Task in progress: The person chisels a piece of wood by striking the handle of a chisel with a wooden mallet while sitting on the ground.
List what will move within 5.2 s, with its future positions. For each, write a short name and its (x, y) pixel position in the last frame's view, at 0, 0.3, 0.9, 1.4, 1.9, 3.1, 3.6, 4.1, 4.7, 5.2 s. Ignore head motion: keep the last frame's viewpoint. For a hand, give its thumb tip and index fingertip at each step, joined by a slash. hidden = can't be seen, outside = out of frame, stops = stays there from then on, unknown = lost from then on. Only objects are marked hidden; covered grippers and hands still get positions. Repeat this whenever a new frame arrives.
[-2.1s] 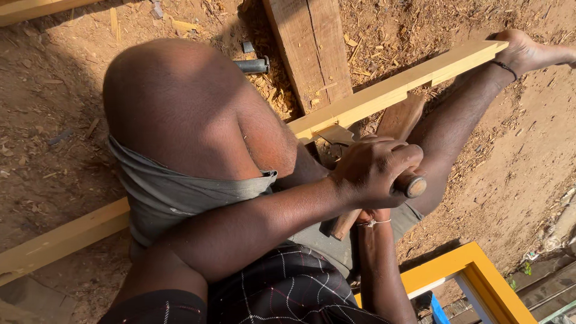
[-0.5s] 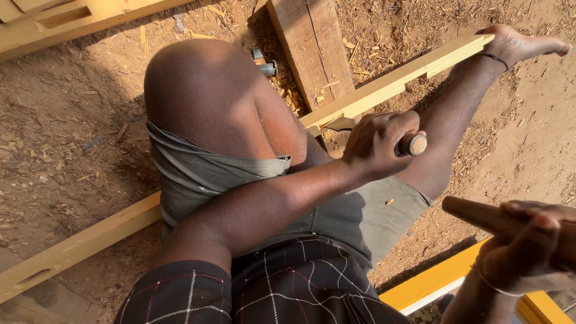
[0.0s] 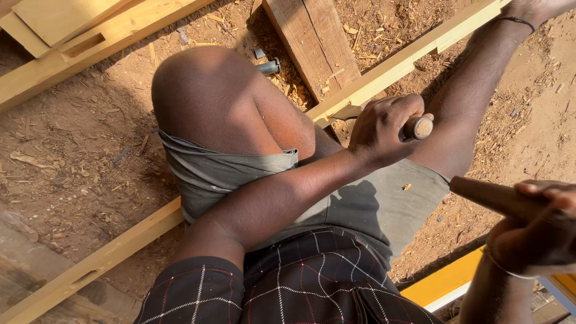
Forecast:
wooden mallet: (531, 209) (567, 180) outside outside outside (403, 142) (380, 138) (383, 143) (428, 152) (405, 142)
wide chisel with wooden handle: (389, 121) (390, 124) (387, 125) (388, 127) (382, 125) (416, 101) (357, 99) (390, 120) (387, 98) (352, 103)
left hand: (430, 122)/(407, 121) (426, 126)/(410, 122) (423, 123)/(405, 122) (420, 122)/(404, 121) (406, 123)/(393, 119) (432, 118)/(411, 104) (391, 98)/(364, 101) (400, 144)/(401, 120) (403, 121)/(401, 101) (377, 120)/(363, 112)
right hand: (515, 175)/(524, 179) (511, 181)/(536, 183) (563, 195)/(569, 197) (544, 189)/(571, 194) (527, 177)/(571, 185) (394, 149)/(384, 148) (374, 149)/(363, 150) (367, 161)/(361, 158) (389, 190)/(393, 168) (374, 185)/(369, 167)

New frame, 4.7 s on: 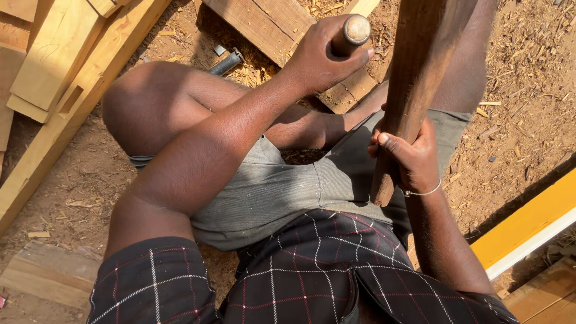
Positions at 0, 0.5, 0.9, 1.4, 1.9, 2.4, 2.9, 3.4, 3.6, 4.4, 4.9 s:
wooden mallet: (416, 76) (398, 78) (448, 73) (416, 26) (519, 30) outside outside outside (527, 86) (380, 33) (411, 55)
wide chisel with wooden handle: (347, 40) (297, 61) (291, 54) (297, 58) (317, 69) (336, 66) (336, 67) (321, 68) (334, 69) (327, 53) (345, 34)
left hand: (372, 56)/(365, 37) (331, 67)/(315, 66) (323, 66)/(309, 62) (327, 69)/(314, 67) (343, 75)/(329, 73) (361, 82)/(345, 75) (358, 87)/(344, 77) (349, 86)/(330, 79) (359, 84)/(338, 77) (354, 60)/(342, 54) (383, 19)/(369, 15)
right hand: (381, 134)/(389, 110) (375, 135)/(372, 119) (395, 142)/(418, 103) (415, 129)/(476, 53) (433, 123)/(486, 67) (468, 121)/(538, 79) (499, 111)/(533, 101) (549, 79)/(571, 59) (538, 53)/(524, 47) (392, 120)/(413, 96) (373, 120)/(377, 107)

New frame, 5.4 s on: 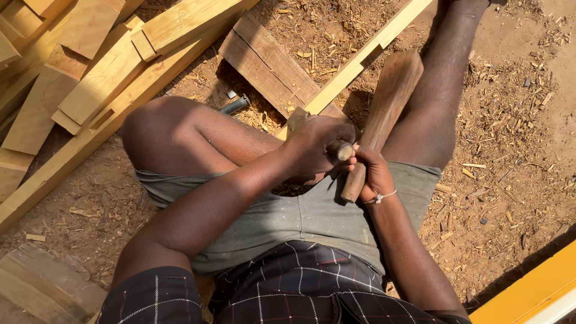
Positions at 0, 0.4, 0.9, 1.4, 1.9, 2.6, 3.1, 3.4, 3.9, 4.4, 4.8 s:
wooden mallet: (385, 117) (372, 105) (373, 103) (372, 104) (371, 101) (370, 100) (382, 102) (473, 150) (342, 97) (558, 97) outside
wide chisel with wooden handle: (324, 138) (347, 167) (331, 153) (333, 149) (332, 147) (330, 145) (328, 137) (328, 120) (325, 106) (323, 93) (320, 96)
left hand: (348, 154)/(344, 140) (363, 180)/(366, 163) (359, 174)/(355, 153) (357, 174)/(355, 146) (357, 173)/(356, 146) (357, 171)/(354, 141) (355, 153)/(345, 135) (350, 125)/(332, 119) (342, 103)/(334, 100) stops
right hand: (359, 145)/(358, 142) (358, 140)/(349, 139) (367, 132)/(352, 134) (377, 118)/(354, 122) (376, 118)/(352, 123) (380, 121)/(350, 139) (367, 140)/(358, 139) (431, 150)/(454, 130) (400, 146)/(416, 137) (430, 146)/(456, 146) (444, 150)/(467, 149)

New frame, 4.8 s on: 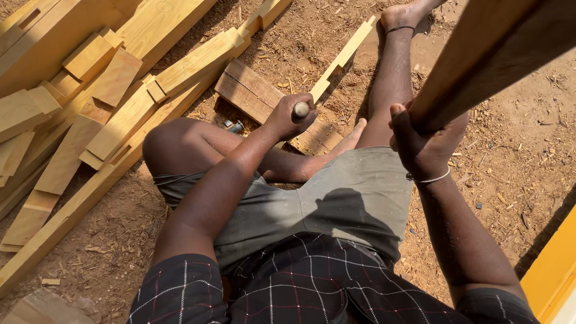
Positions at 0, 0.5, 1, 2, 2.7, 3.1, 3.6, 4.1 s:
wooden mallet: (486, 59) (358, 108) (379, 127) (438, 128) (472, 124) (335, 100) (324, 114) (399, 104)
wide chisel with wooden handle: (299, 112) (302, 120) (312, 113) (317, 112) (308, 112) (301, 119) (305, 116) (309, 112)
left hand: (316, 114)/(307, 114) (315, 122)/(306, 117) (329, 119)/(313, 118) (333, 114)/(319, 112) (320, 117)/(309, 114) (316, 119)/(309, 116) (315, 129)/(305, 122) (327, 118)/(310, 116)
right hand: (394, 110)/(408, 104) (369, 172)/(380, 154) (377, 169)/(381, 170) (402, 146)/(411, 140) (428, 122)/(441, 122) (376, 142)/(387, 129) (377, 137)/(385, 124) (386, 153)/(391, 153)

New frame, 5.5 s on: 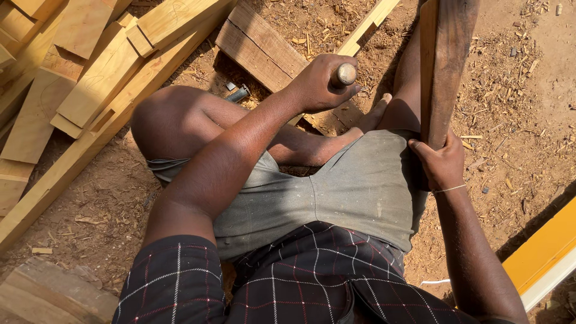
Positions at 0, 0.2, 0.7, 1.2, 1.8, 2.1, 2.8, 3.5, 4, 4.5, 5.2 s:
wooden mallet: (445, 67) (480, 73) (368, 66) (375, 83) (358, 89) outside (420, 77) (425, 52) outside outside (376, 95)
wide chisel with wooden handle: (341, 76) (341, 74) (338, 87) (334, 100) (329, 92) (326, 88) (316, 92) (311, 79) (328, 90) (327, 82) (329, 51)
left hand: (361, 91)/(350, 82) (360, 87)/(355, 70) (346, 92)/(341, 84) (347, 104)/(334, 98) (339, 95)/(335, 88) (338, 94)/(326, 88) (338, 95)/(324, 88) (332, 77)/(319, 79) (344, 87)/(331, 86) (344, 84)/(331, 81) (344, 58)/(334, 55)
right hand: (412, 143)/(424, 135) (421, 151)/(433, 145) (413, 137)/(432, 121) (426, 129)/(442, 116) (417, 125)/(433, 112) (457, 108)/(480, 103) (401, 151)/(421, 142) (405, 135)/(421, 126) (439, 134)/(459, 124) (433, 118)/(454, 115) (360, 129)/(363, 131)

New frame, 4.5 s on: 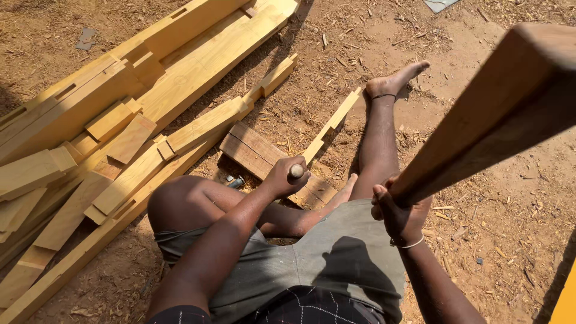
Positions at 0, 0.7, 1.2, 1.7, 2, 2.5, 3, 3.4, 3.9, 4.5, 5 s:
wooden mallet: (481, 117) (337, 180) (337, 180) (343, 180) (340, 184) (342, 185) (337, 191) (336, 191) (392, 142) (411, 208) (422, 211)
wide chisel with wooden handle: (294, 173) (294, 152) (292, 123) (258, 125) stops
narrow chisel with dark metal-ringed handle: (235, 183) (235, 183) (235, 183) (235, 183) (237, 186) (241, 191) (244, 195) (265, 182) (251, 150) (266, 159) (249, 161)
left hand: (310, 174)/(299, 173) (308, 157)/(301, 156) (288, 140)/(295, 110) (248, 149)/(248, 146) (237, 193)/(239, 192) (242, 192)/(245, 190) (239, 193)/(245, 192) (257, 170)/(263, 165) (287, 141)/(276, 140) (303, 161)/(296, 141) (294, 150)/(287, 156)
right hand: (372, 187)/(385, 183) (330, 209)/(333, 210) (339, 195)/(335, 201) (345, 194)/(340, 199) (344, 195)/(338, 201) (346, 195)/(341, 202) (340, 198)/(336, 208) (337, 198)/(333, 207) (342, 206)/(349, 198) (326, 220)/(332, 207) (325, 220)/(331, 207)

